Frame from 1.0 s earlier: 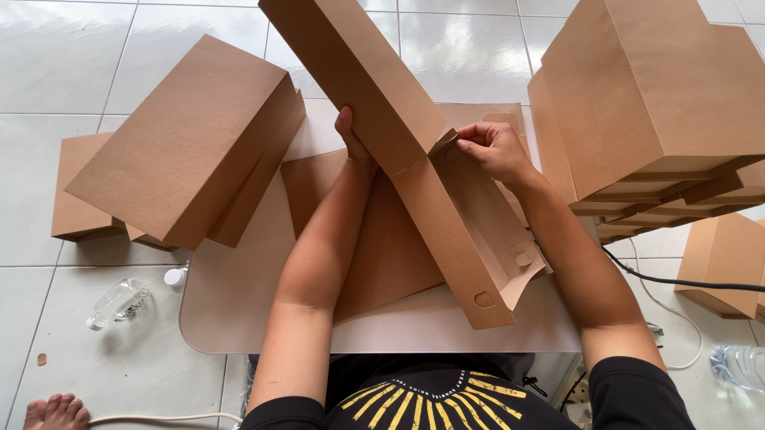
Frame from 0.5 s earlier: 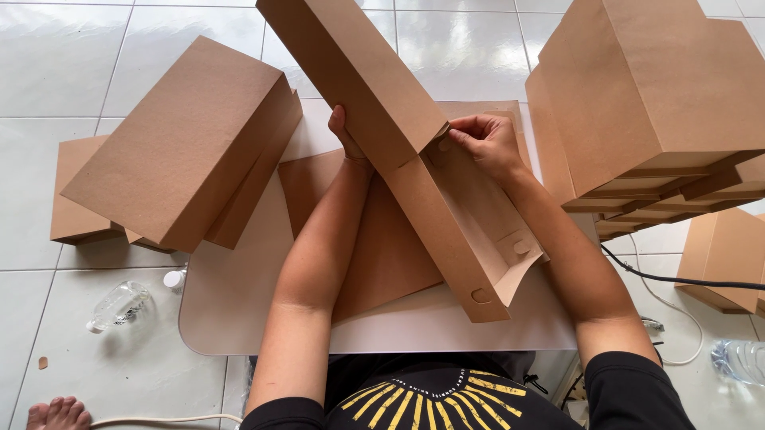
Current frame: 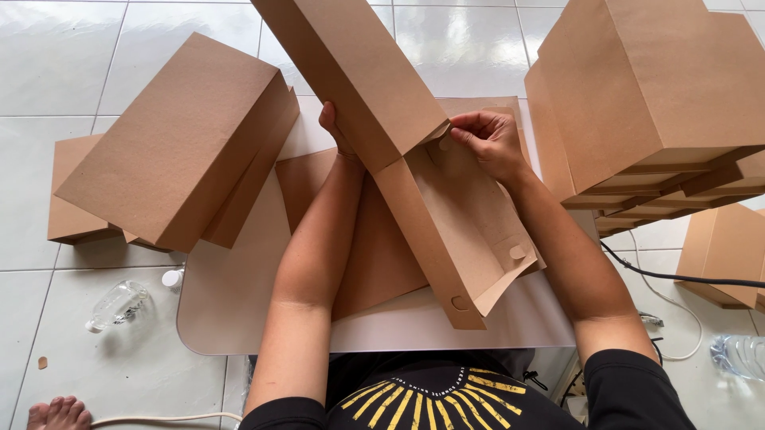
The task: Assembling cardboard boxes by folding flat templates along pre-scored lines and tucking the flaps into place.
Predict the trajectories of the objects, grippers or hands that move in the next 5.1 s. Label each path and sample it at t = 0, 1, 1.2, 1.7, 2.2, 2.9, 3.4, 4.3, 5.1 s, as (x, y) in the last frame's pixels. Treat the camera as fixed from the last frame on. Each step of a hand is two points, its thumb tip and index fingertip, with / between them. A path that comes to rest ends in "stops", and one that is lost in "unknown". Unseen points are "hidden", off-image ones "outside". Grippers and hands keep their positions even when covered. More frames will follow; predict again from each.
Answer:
partly folded brown cardboard box: (404, 148) (404, 155) (402, 154) (403, 152) (397, 152) (391, 147) stops
left hand: (327, 87)/(362, 70) (334, 88)/(369, 74) (332, 88)/(367, 73) (331, 82)/(365, 68) (333, 88)/(368, 74) (335, 92)/(372, 79) (338, 96)/(374, 83) stops
right hand: (448, 132)/(448, 122) (454, 139)/(450, 129) (456, 132)/(445, 125) (460, 125)/(442, 129) (450, 133)/(437, 138) (449, 136)/(437, 143) (443, 141)/(433, 143) (438, 147)/(432, 133) (439, 131)/(430, 142)

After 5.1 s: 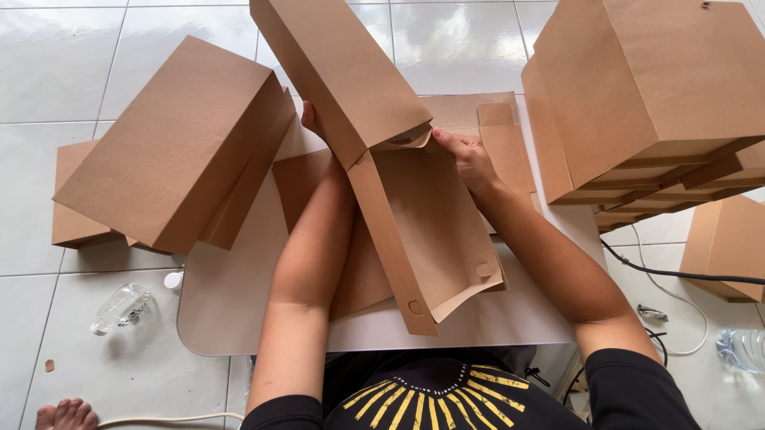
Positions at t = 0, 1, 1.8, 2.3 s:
partly folded brown cardboard box: (382, 147) (394, 146) (400, 114) (395, 106)
left hand: (337, 98)/(374, 84) (347, 89)/(383, 78) (353, 91)/(389, 82) (348, 89)/(377, 75)
right hand: (434, 130)/(426, 141) (445, 123)/(450, 125) (526, 101)/(468, 93) (522, 283)/(524, 146)

